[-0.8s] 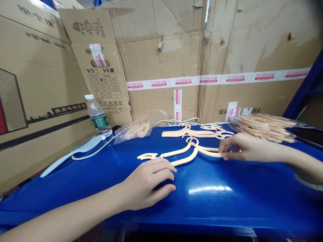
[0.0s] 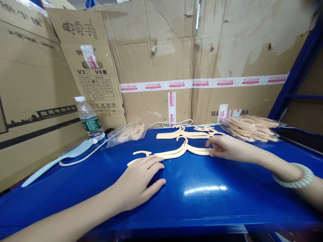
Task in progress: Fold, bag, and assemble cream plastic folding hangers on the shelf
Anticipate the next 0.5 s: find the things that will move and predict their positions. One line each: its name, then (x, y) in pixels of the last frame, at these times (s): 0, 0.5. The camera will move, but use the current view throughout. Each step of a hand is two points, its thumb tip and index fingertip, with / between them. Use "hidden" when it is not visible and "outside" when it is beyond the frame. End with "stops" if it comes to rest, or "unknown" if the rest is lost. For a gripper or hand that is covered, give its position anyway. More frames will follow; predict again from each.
right hand: (210, 153)/(208, 149) (228, 152)/(221, 145)

